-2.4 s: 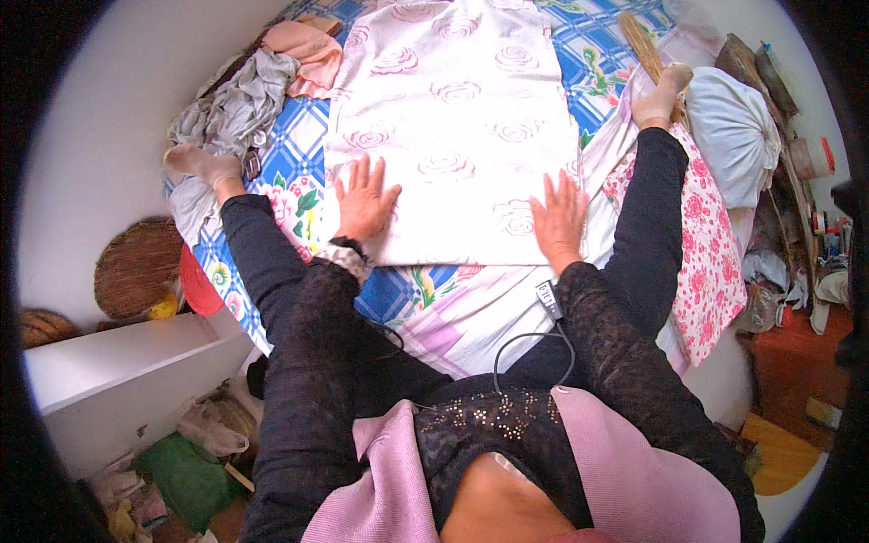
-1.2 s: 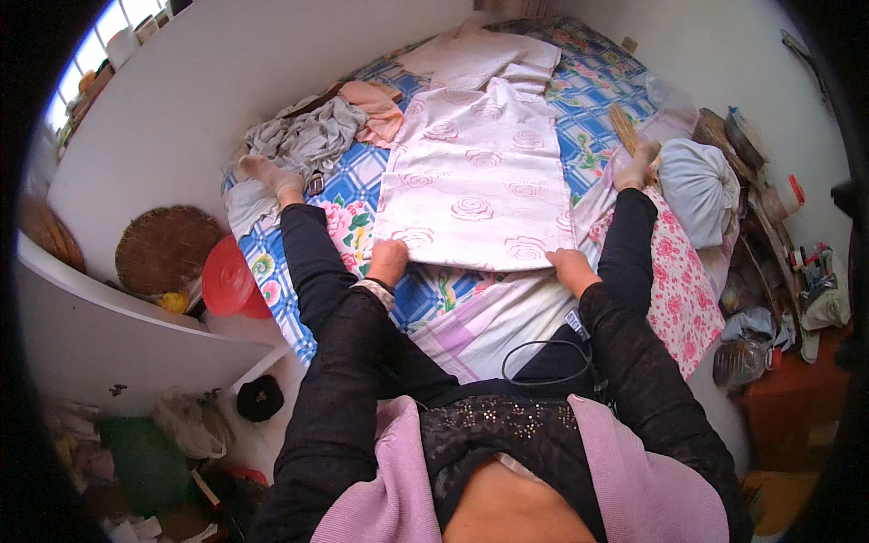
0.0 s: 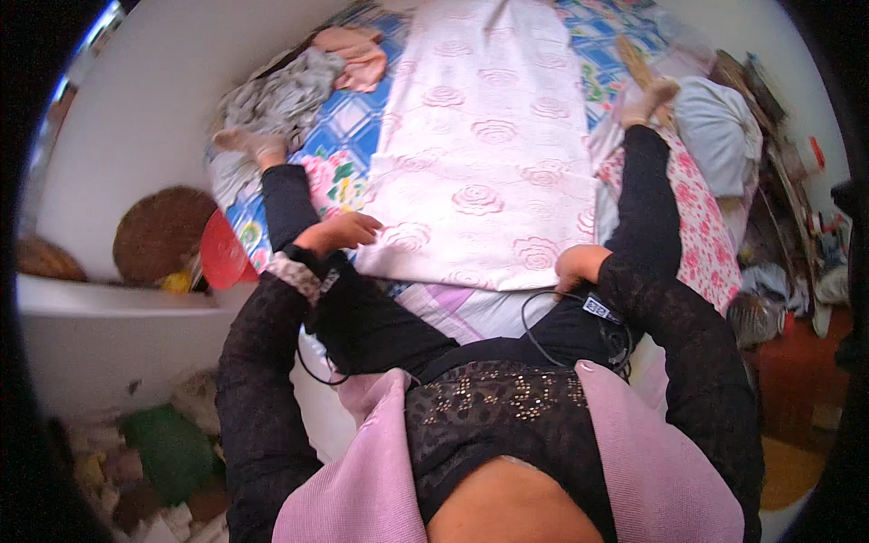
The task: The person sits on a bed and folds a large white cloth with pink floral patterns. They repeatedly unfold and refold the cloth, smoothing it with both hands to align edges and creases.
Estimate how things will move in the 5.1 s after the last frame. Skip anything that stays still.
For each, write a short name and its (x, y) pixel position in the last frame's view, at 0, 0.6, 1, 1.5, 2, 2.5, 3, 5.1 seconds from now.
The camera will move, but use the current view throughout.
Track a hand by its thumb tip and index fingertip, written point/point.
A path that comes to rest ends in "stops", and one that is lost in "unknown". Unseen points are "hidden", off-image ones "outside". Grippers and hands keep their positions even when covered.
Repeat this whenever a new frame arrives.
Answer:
white cloth with pink roses: (482, 149) (487, 144) (475, 138) (481, 144) (490, 139) (492, 133) (481, 137) (483, 138)
left hand: (370, 244)/(378, 230) (362, 154)/(365, 158) (387, 128)/(391, 130) (389, 115)/(392, 118) (378, 114)/(384, 120) (377, 96)/(381, 105) (369, 100)/(368, 100) (391, 78)/(395, 80)
right hand: (558, 299)/(567, 281) (553, 275)/(560, 273) (454, 164)/(452, 138) (561, 107)/(570, 90) (580, 113)/(581, 117) (575, 115)/(578, 120) (560, 118)/(561, 117) (583, 112)/(574, 111)

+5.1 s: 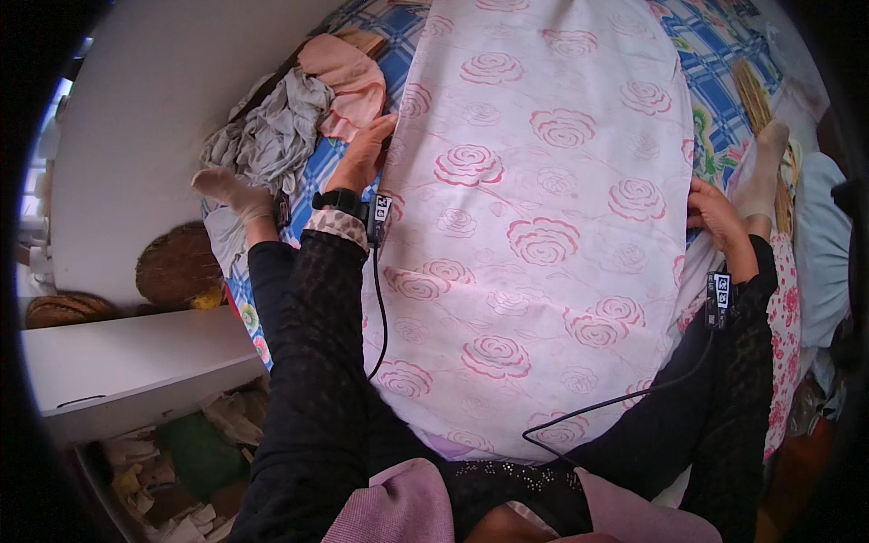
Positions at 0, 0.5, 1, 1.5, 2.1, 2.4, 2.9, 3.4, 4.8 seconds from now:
white cloth with pink roses: (532, 217) (532, 216) (536, 222) (534, 216) (553, 234) (562, 208) (539, 214) (540, 210) (542, 173)
left hand: (396, 117)/(406, 116) (405, 127)/(410, 126) (383, 130)/(393, 126) (377, 134)/(386, 136) (632, 191)/(618, 162) (657, 217)/(652, 207) (645, 214)/(643, 209) (649, 204)/(648, 207) (651, 153)/(647, 156)
right hand: (683, 193)/(670, 183) (682, 189)/(688, 177) (675, 182)/(671, 179) (670, 200)/(668, 202) (676, 199)/(669, 195) (671, 192)/(666, 189) (661, 224)/(665, 237) (663, 210)/(665, 225) (669, 164)/(669, 171)

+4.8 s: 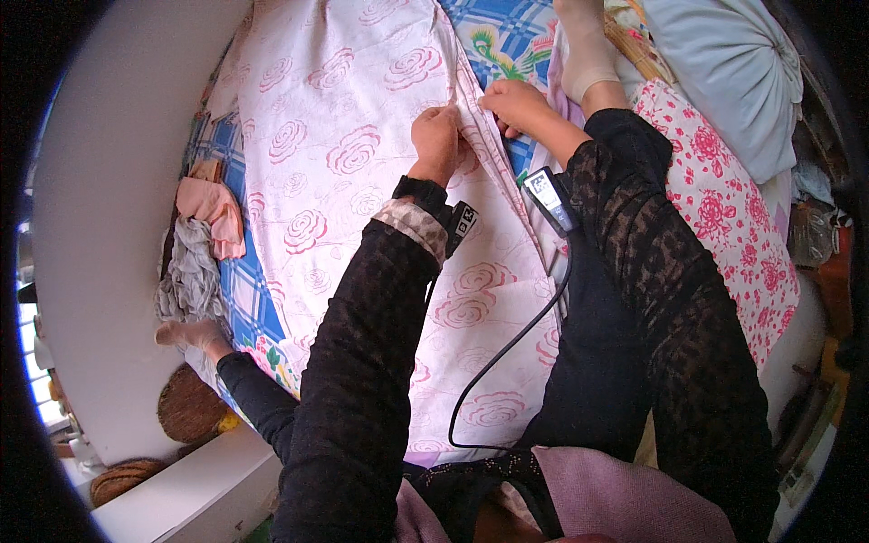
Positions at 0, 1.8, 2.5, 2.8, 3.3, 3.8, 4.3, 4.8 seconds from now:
white cloth with pink roses: (367, 197) (392, 231) stops
left hand: (456, 108)/(459, 111) (250, 221)/(258, 222) (258, 220)/(257, 213) (266, 217)/(264, 219) (271, 216)/(270, 218) (276, 217)/(276, 215) (254, 213)/(262, 212) (256, 208)/(263, 205)
right hand: (480, 104)/(489, 110) (495, 107)/(492, 113) (494, 104)/(496, 111) (497, 104)/(500, 110) (498, 105)/(500, 110) (502, 103)/(503, 109) stops

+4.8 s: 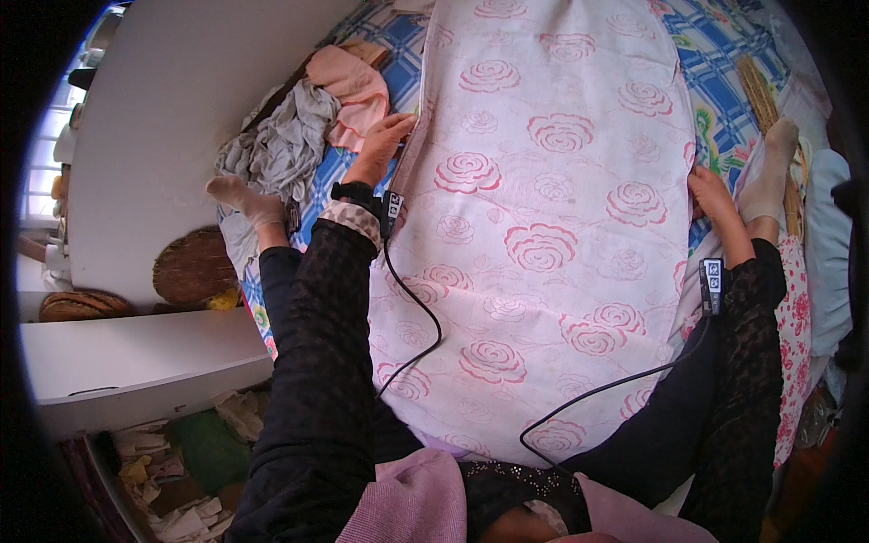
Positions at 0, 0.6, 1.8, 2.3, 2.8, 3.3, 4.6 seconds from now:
left hand: (412, 118)/(418, 119) (418, 122)/(418, 126) (423, 119)/(424, 123) (433, 125)/(429, 134) (405, 122)/(401, 125) (408, 126)/(403, 128) (410, 114)/(418, 112)
right hand: (687, 175)/(678, 176) (686, 175)/(678, 175) (685, 174)/(678, 177) (686, 175)/(678, 176) (687, 178)/(678, 176) (686, 173)/(677, 172) (694, 139)/(674, 137)

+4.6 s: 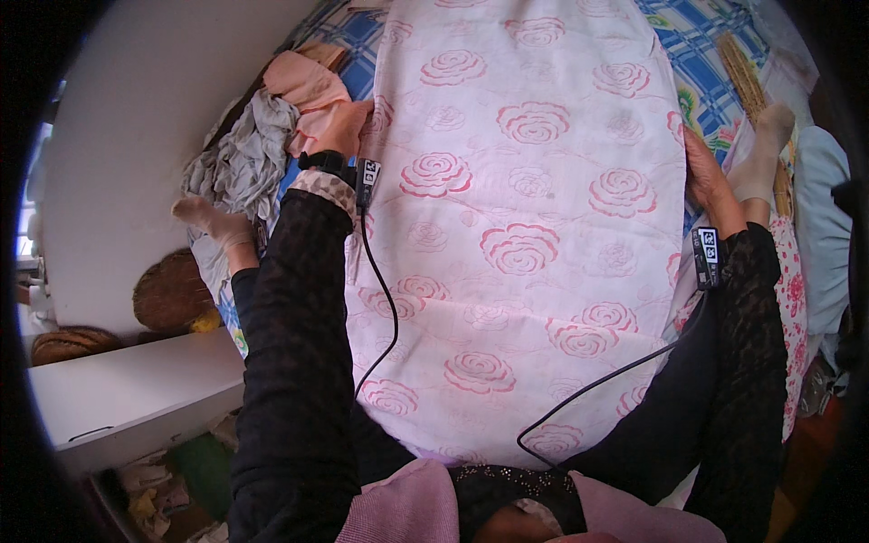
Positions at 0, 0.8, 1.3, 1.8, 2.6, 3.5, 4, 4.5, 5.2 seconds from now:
white cloth with pink roses: (521, 217) (525, 221) (522, 220) (520, 219) (516, 220) (514, 238) (517, 242) (516, 248) (520, 213)
left hand: (372, 116)/(380, 113) (361, 97)/(361, 99) (366, 120)/(369, 111) (359, 131)/(366, 125) (360, 124)/(362, 130) (474, 168)/(479, 125) (402, 122)/(390, 92) (400, 121)/(389, 90) (394, 127)/(385, 98)
right hand: (676, 121)/(654, 120) (674, 119)/(660, 122) (667, 125)/(657, 127) (665, 123)/(653, 133) (670, 116)/(653, 118) (553, 203)/(541, 165) (624, 143)/(624, 109) (587, 197)/(559, 196) (583, 179)/(582, 138)

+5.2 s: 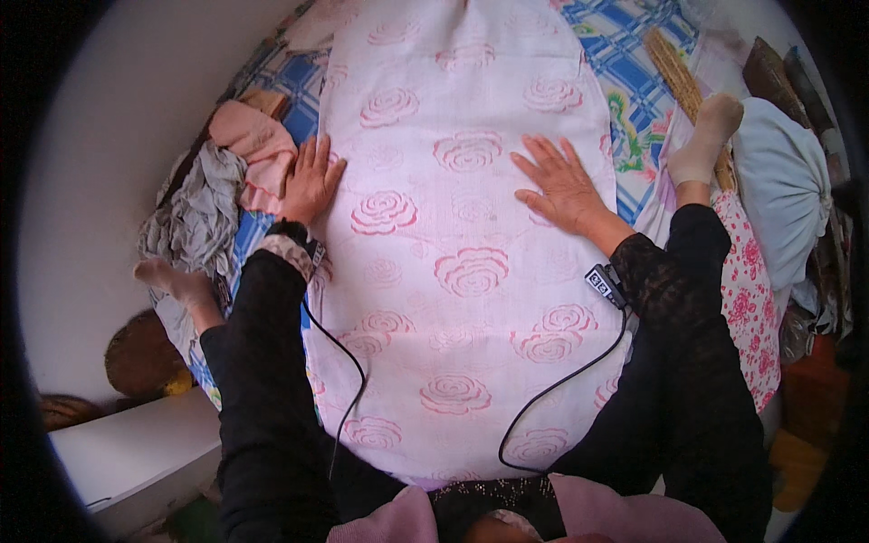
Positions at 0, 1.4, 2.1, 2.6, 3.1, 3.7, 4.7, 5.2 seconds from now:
white cloth with pink roses: (468, 238) (460, 309) (451, 260) (445, 328) (447, 388) (457, 219) (460, 233) (454, 227)
left hand: (338, 169)/(326, 141) (409, 420)/(419, 396) (355, 421)/(356, 405) (282, 454)/(287, 446) (246, 473)/(248, 464) (321, 285)/(312, 270) (316, 329)/(313, 318) (313, 333)/(316, 325)
right hand: (524, 195)/(518, 156) (529, 446)/(498, 418) (596, 433)/(585, 423) (609, 492)/(599, 490) (592, 536)/(591, 516) (615, 238)/(601, 232) (610, 245)/(610, 235) (608, 259)/(600, 263)

